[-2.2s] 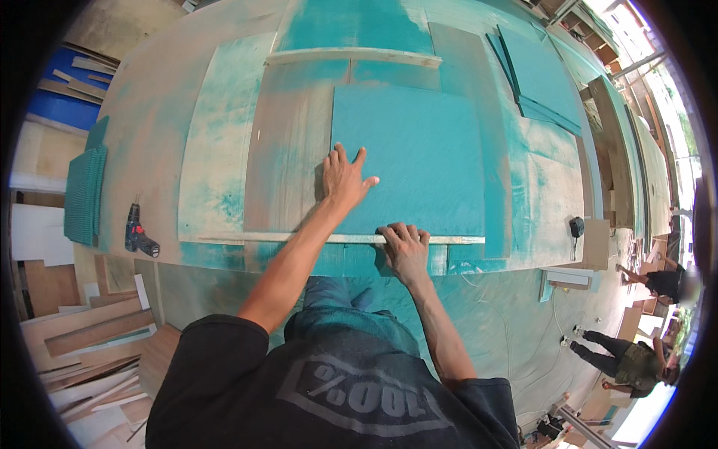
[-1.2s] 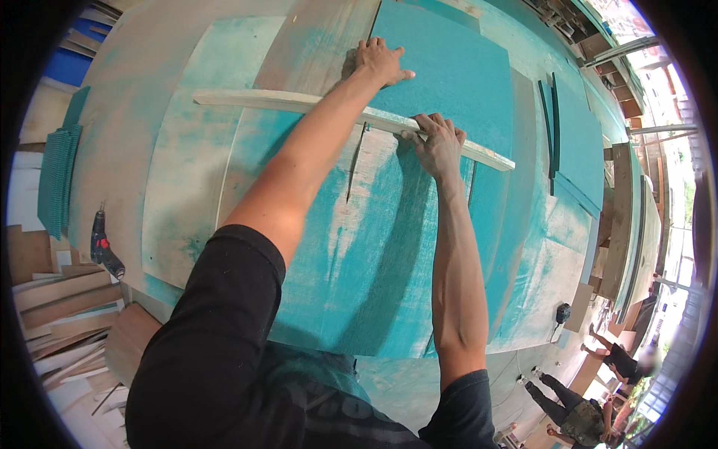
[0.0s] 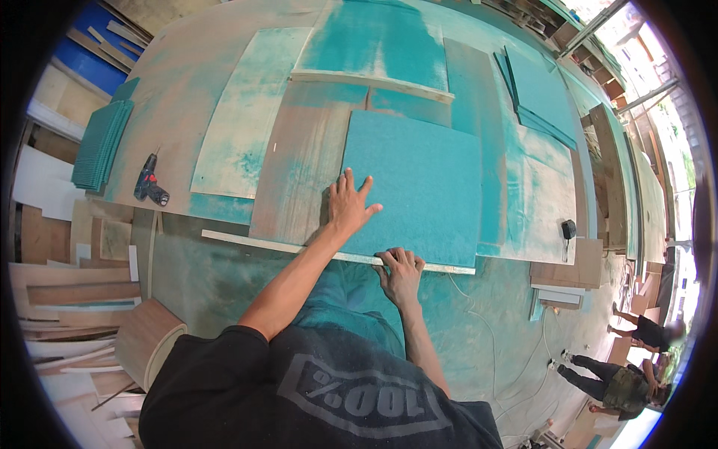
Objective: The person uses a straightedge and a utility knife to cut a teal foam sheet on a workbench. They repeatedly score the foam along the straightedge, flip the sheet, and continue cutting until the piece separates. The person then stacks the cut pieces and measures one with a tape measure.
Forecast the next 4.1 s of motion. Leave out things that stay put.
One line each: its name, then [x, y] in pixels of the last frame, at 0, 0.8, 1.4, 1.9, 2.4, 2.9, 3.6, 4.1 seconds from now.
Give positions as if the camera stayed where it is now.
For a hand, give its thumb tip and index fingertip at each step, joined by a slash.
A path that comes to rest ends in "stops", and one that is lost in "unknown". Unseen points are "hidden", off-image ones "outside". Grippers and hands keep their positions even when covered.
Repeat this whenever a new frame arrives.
teal grooved panel: [412, 186] [410, 193] [411, 193] [413, 193] [414, 186] [417, 139] [420, 68] [419, 64]
wooden saw sled with two rails: [329, 163] [325, 169] [325, 169] [325, 169] [330, 161] [339, 112] [350, 53] [348, 49]
left hand: [379, 207]/[369, 177] [359, 199]/[338, 184] [359, 202]/[340, 190] [360, 203]/[351, 182] [379, 211]/[363, 180] [386, 159]/[371, 132] [398, 80]/[382, 66] [398, 83]/[383, 67]
right hand: [376, 267]/[380, 257] [459, 249]/[480, 250] [463, 251]/[485, 252] [458, 253]/[483, 250] [372, 267]/[377, 256] [383, 208]/[387, 195] [391, 107]/[399, 103] [394, 114]/[400, 108]

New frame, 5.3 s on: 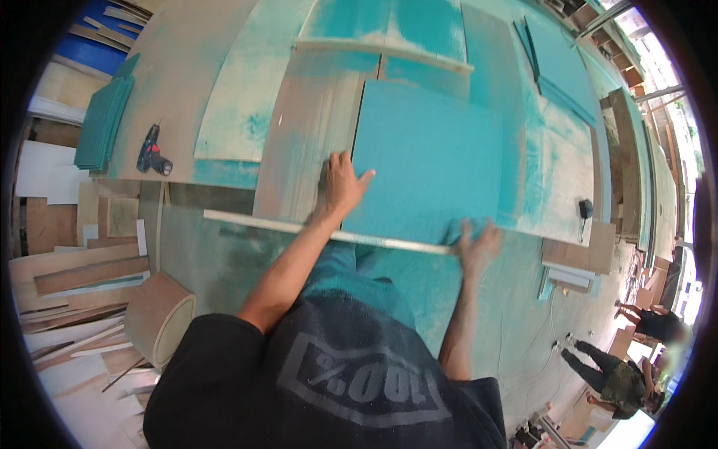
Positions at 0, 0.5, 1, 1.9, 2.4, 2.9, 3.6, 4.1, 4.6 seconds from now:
teal grooved panel: [429, 165] [426, 161] [427, 163] [430, 162] [436, 120] [435, 66] [431, 15] [433, 65] [432, 145]
wooden saw sled with two rails: [334, 132] [334, 132] [334, 132] [339, 125] [346, 82] [354, 35] [359, 2] [355, 30] [339, 109]
left hand: [370, 171]/[351, 152] [369, 169]/[350, 153] [369, 174]/[351, 159] [381, 188]/[369, 157] [390, 141]/[376, 114] [398, 83]/[384, 61] [405, 19]/[392, 6] [398, 80]/[385, 59] [386, 165]/[373, 137]
right hand: [455, 226]/[478, 223] [478, 219]/[500, 224] [481, 221]/[502, 226] [384, 253]/[386, 230] [397, 202]/[396, 179] [402, 131]/[404, 114] [409, 48]/[412, 42] [399, 127]/[403, 118] [385, 229]/[389, 217]

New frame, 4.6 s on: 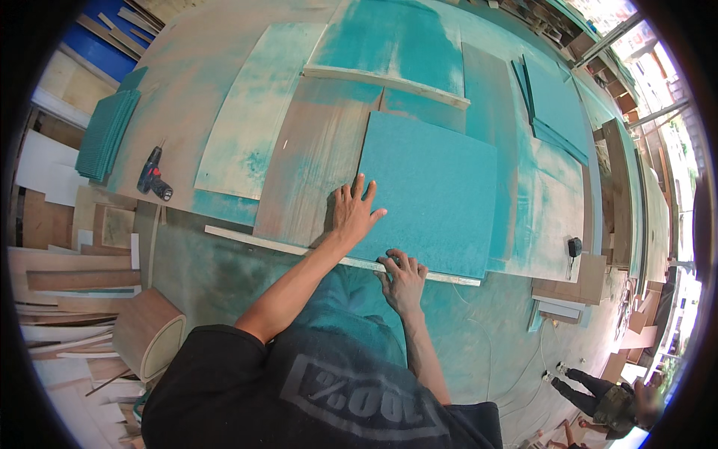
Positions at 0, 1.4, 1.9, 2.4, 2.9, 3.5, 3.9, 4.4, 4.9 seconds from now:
teal grooved panel: [429, 193] [425, 200] [427, 199] [425, 202] [423, 199] [426, 198] [426, 191] [428, 170] [432, 146]
wooden saw sled with two rails: [342, 159] [338, 173] [338, 173] [338, 173] [338, 173] [345, 133] [347, 126] [348, 105] [356, 80]
left hand: [383, 210]/[372, 181] [360, 201]/[355, 204] [361, 201]/[356, 204] [359, 207]/[353, 210] [359, 207]/[355, 174] [355, 218]/[364, 167] [357, 213]/[365, 162] [361, 190]/[370, 142] [368, 162]/[376, 118]
right hand: [379, 273]/[384, 262] [478, 257]/[494, 262] [479, 257]/[495, 263] [480, 260]/[492, 266] [389, 293]/[409, 252] [383, 287]/[394, 249] [387, 284]/[393, 247] [389, 257]/[398, 225] [393, 224]/[405, 196]

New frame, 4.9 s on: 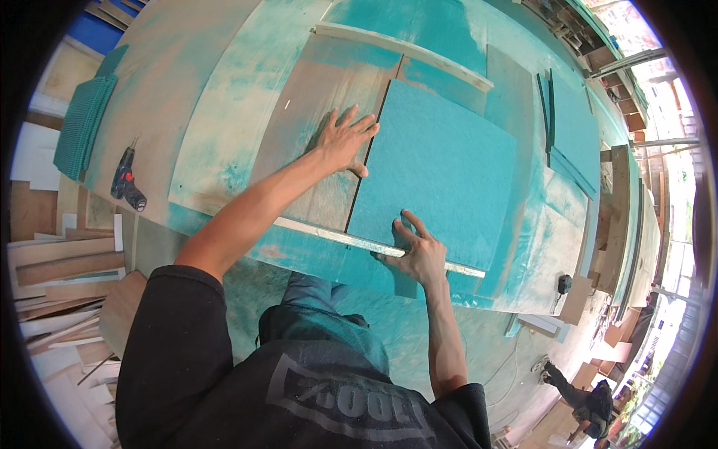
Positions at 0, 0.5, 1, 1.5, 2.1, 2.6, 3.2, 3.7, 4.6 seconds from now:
teal grooved panel: [438, 171] [443, 144] [445, 121] [449, 101] [453, 84] [456, 51] [455, 86] [442, 159] [419, 237]
wooden saw sled with two rails: [357, 101] [365, 73] [370, 51] [369, 36] [364, 25] [372, 4] [372, 25] [354, 86] [330, 170]
left hand: [361, 179]/[375, 126] [369, 151]/[382, 102] [376, 123]/[389, 79] [383, 103]/[395, 62] [388, 80]/[400, 44] [400, 51]/[407, 21] [389, 87]/[399, 49] unknown
right hand: [382, 255]/[399, 224] [391, 227]/[405, 195] [399, 198]/[413, 169] [405, 175]/[419, 145] [414, 147]/[425, 120] [422, 103]/[433, 84] [415, 152]/[419, 133] [390, 239]/[395, 215] [365, 317]/[373, 294]

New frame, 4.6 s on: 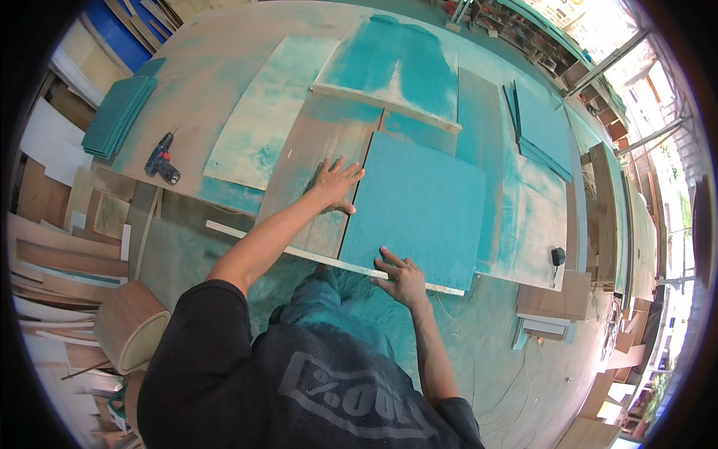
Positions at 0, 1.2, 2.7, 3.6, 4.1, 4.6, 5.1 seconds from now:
teal grooved panel: [417, 209] [423, 208] [447, 173] [415, 200] [428, 196] [428, 146] [377, 154]
wooden saw sled with two rails: [346, 152] [404, 233] stops
left hand: [353, 216]/[362, 173] [374, 191]/[359, 190] [377, 157]/[366, 146] [357, 148]/[360, 129] [357, 164]/[346, 148] [336, 157]/[325, 145] [305, 176]/[300, 158]
right hand: [374, 284]/[381, 263] [481, 261]/[477, 267] [495, 210]/[502, 201] [484, 223]/[489, 213] [478, 227]/[495, 211] [465, 231]/[466, 223] [435, 229]/[448, 207]

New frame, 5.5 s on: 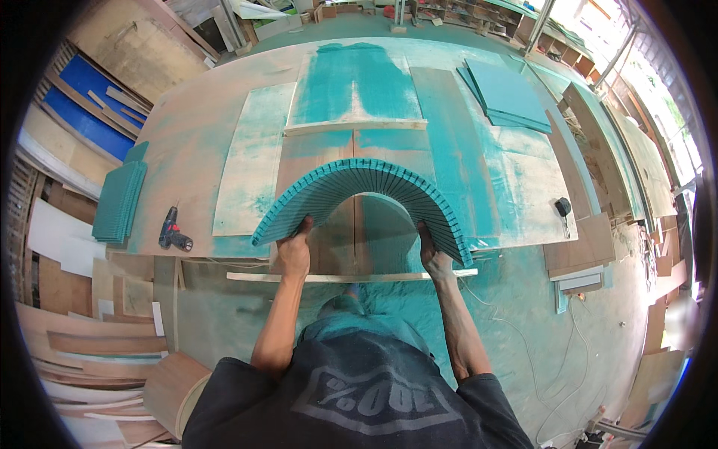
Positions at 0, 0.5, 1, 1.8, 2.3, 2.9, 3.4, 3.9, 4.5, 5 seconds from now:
teal grooved panel: [363, 180] [361, 169] [381, 159] [384, 163] [385, 220] [358, 236] [298, 305] [228, 325] [151, 309] [119, 231]
left hand: [308, 219]/[297, 208] [317, 211]/[307, 208] [321, 218]/[303, 210] [296, 178]/[292, 166] [306, 167]/[316, 167] [271, 216]/[280, 196] [210, 330]/[226, 311] [207, 359]/[210, 346] [138, 342]/[137, 332] [107, 262]/[107, 260]
right hand: [421, 228]/[424, 212] [419, 226]/[420, 216] [426, 215]/[434, 202] [457, 217]/[461, 200] [484, 186]/[468, 189] [463, 214]/[453, 198] [360, 239]/[353, 222] [247, 265]/[251, 258] [170, 269]/[175, 260] [131, 187]/[133, 181]

